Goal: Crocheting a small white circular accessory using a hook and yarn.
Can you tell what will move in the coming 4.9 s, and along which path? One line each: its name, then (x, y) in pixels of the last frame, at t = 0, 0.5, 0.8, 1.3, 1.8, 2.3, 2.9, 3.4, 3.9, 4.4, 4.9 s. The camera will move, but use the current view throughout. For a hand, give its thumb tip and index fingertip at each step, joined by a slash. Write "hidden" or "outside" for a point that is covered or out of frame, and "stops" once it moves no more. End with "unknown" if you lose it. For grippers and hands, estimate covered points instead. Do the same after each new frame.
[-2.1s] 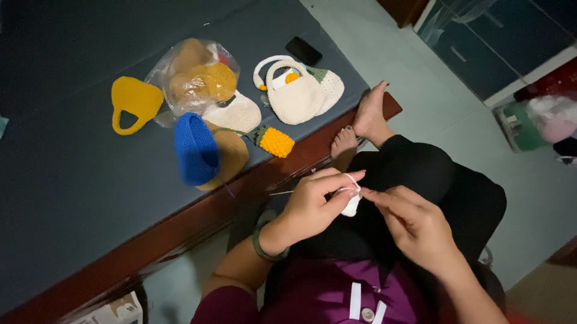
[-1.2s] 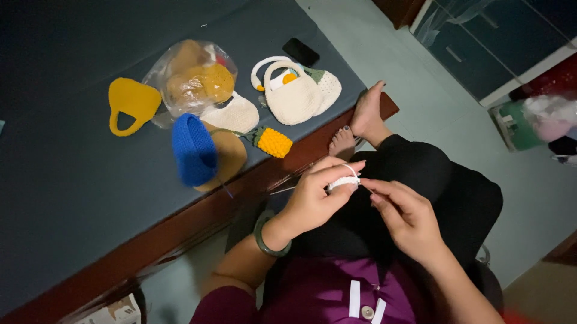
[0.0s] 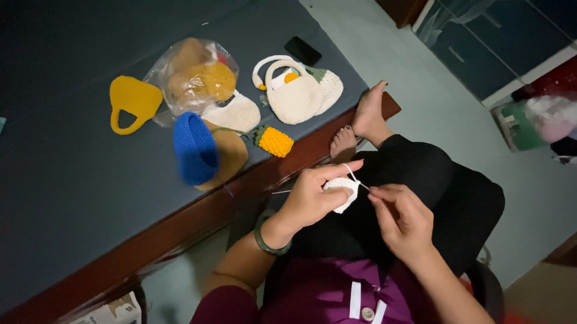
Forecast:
small white crochet piece with yarn: (343, 193) (350, 204) (366, 247) (350, 205) (350, 206) (349, 198) (354, 187) (350, 194) (345, 191) (354, 196) (342, 198)
crochet hook with yellow handle: (369, 189) (375, 199) (388, 239) (375, 203) (375, 202) (369, 197) (366, 182) (367, 188) (372, 198) (373, 189) (374, 196)
left hand: (350, 197)/(360, 167) (355, 207)/(370, 177) (366, 247)/(386, 209) (352, 200)/(361, 187) (351, 198)/(365, 168) (347, 194)/(360, 164) (356, 183)/(351, 154) (351, 193)/(349, 151) (353, 196)/(351, 187) (358, 195)/(364, 173) (349, 197)/(356, 155)
right hand: (372, 197)/(372, 192) (383, 210)/(375, 198) (393, 246)/(382, 229) (387, 216)/(371, 200) (387, 211)/(371, 196) (384, 212)/(366, 192) (374, 193)/(367, 179) (380, 196)/(367, 183) (378, 209)/(365, 189) (374, 196)/(380, 180) (376, 202)/(387, 183)

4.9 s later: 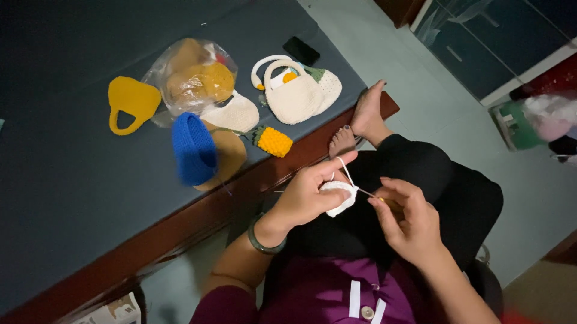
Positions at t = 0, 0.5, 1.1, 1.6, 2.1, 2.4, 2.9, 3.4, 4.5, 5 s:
small white crochet piece with yarn: (340, 197) (344, 203) (348, 207) (348, 207) (348, 196) (354, 185) (339, 188) (343, 192) (335, 194) (344, 201)
crochet hook with yellow handle: (371, 195) (367, 199) (371, 199) (372, 201) (365, 191) (365, 184) (357, 190) (367, 197) stops
left hand: (346, 197)/(353, 154) (348, 203)/(362, 165) (355, 205)/(363, 169) (348, 197)/(359, 176) (346, 191)/(356, 176) (353, 185)/(355, 167) (339, 190)/(353, 163) (350, 195)/(362, 176) (343, 193)/(355, 158) (351, 201)/(361, 167)
right hand: (373, 201)/(384, 182) (376, 206)/(364, 187) (374, 205)/(367, 188) (386, 213)/(367, 195) (382, 211)/(363, 188) (371, 196)/(365, 184) (377, 209)/(357, 184) (374, 207)/(362, 188) (368, 201)/(377, 176) (371, 204)/(360, 186)

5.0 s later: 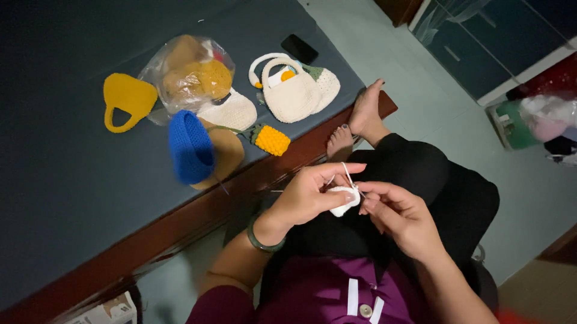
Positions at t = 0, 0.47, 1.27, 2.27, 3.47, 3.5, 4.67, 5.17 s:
small white crochet piece with yarn: (343, 200) (346, 207) (344, 188) (343, 189) (334, 185) (335, 186) (349, 228) (345, 212)
crochet hook with yellow handle: (364, 196) (367, 198) (363, 191) (369, 193) (367, 194) (369, 195) (377, 221) (367, 207)
left hand: (350, 200)/(361, 166) (353, 202)/(361, 169) (346, 192)/(357, 165) (347, 192)/(351, 181) (344, 189)/(355, 158) (345, 190)/(356, 159) (350, 215)/(358, 210) (347, 199)/(357, 182)
right hand: (370, 203)/(359, 185) (371, 204)/(360, 189) (374, 205)/(359, 185) (373, 202)/(361, 185) (372, 199)/(378, 176) (373, 199)/(376, 176) (387, 229)/(370, 215) (387, 221)/(364, 201)

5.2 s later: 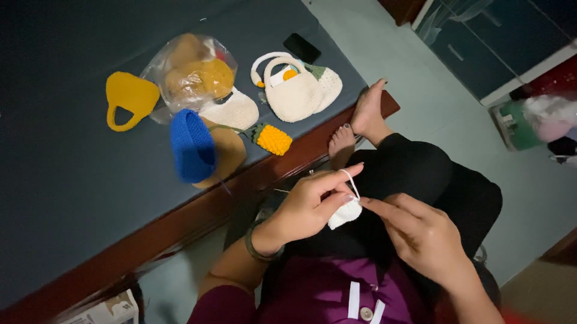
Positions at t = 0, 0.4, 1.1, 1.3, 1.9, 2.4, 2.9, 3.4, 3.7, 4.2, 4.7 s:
small white crochet piece with yarn: (345, 212) (349, 200) (344, 191) (336, 182) (331, 196) (348, 193) (344, 196) (340, 204) (344, 209) (345, 214) (348, 205)
crochet hook with yellow handle: (368, 208) (368, 198) (360, 186) (357, 185) (361, 196) (366, 185) (375, 199) (373, 210) (372, 205) (371, 208) (367, 202)
left hand: (347, 200)/(357, 183) (350, 198)/(359, 178) (348, 189)/(349, 155) (337, 186)/(337, 180) (336, 197)/(350, 168) (361, 195)/(364, 175) (352, 202)/(361, 158) (347, 205)/(365, 171) (353, 208)/(365, 171) (348, 202)/(361, 177) (345, 203)/(357, 187)
right hand: (387, 221)/(365, 202) (385, 215)/(367, 193) (380, 193)/(359, 182) (378, 198)/(358, 177) (369, 210)/(360, 187) (370, 196)/(372, 174) (376, 205)/(391, 179) (380, 216)/(378, 190) (378, 212)/(369, 193) (383, 217)/(366, 202) (386, 220)/(364, 198)

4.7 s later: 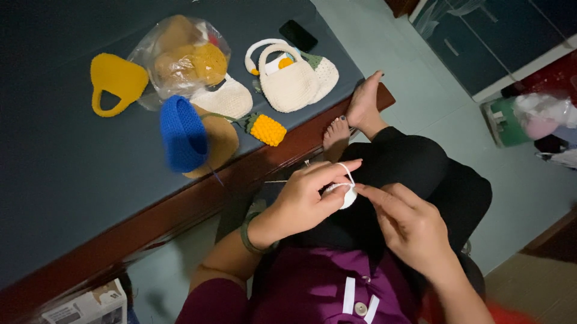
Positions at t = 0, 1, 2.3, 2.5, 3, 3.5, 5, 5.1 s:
small white crochet piece with yarn: (343, 195) (341, 183) (350, 185) (342, 189) (334, 187) (345, 199) (349, 190) (344, 188)
crochet hook with yellow handle: (362, 193) (367, 189) (367, 182) (368, 188) (364, 190) (366, 196) (365, 181) (361, 180)
left hand: (340, 193)/(353, 177) (349, 184)/(360, 164) (358, 189)/(364, 156) (351, 192)/(358, 155) (341, 192)/(358, 160) (352, 200)/(364, 167) (350, 185)/(358, 157) (347, 181)/(357, 157)
right hand: (380, 211)/(359, 188) (375, 198)/(362, 184) (370, 191)/(368, 176) (367, 195)/(369, 181) (370, 200)/(366, 195) (373, 202)/(363, 183) (374, 187)/(363, 176) (378, 188)/(361, 174)

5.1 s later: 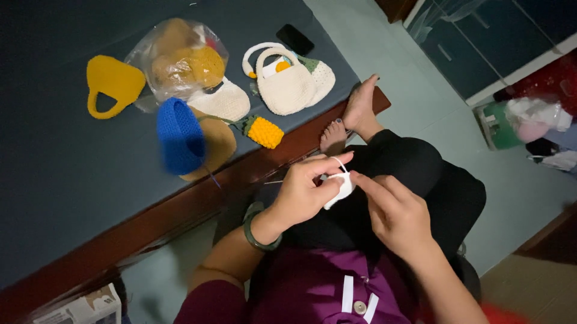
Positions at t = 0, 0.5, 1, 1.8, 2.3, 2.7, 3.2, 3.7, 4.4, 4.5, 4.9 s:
small white crochet piece with yarn: (340, 189) (340, 186) (346, 184) (329, 189) (341, 196) (339, 205) (340, 198) (347, 187) (344, 192) (343, 195) (348, 192)
crochet hook with yellow handle: (356, 181) (366, 189) (362, 182) (362, 194) (364, 194) (364, 200) (362, 197) (361, 181) (368, 197) (368, 196) (363, 184)
left hand: (342, 182)/(352, 158) (348, 186)/(357, 175) (356, 187)/(361, 176) (338, 196)/(353, 166) (353, 201)/(361, 169) (345, 196)/(357, 182) (340, 194)/(355, 176) (347, 190)/(353, 168) (354, 196)/(362, 170) (355, 195)/(361, 184) (355, 194)/(363, 182)
right hand: (373, 189)/(356, 175) (373, 197)/(358, 180) (365, 188)/(367, 173) (367, 200)/(374, 181) (369, 200)/(361, 182) (372, 207)/(359, 195) (379, 213)/(356, 193) (368, 196)/(363, 184) (374, 204)/(361, 188) (376, 203)/(363, 185) (366, 195)/(361, 177)

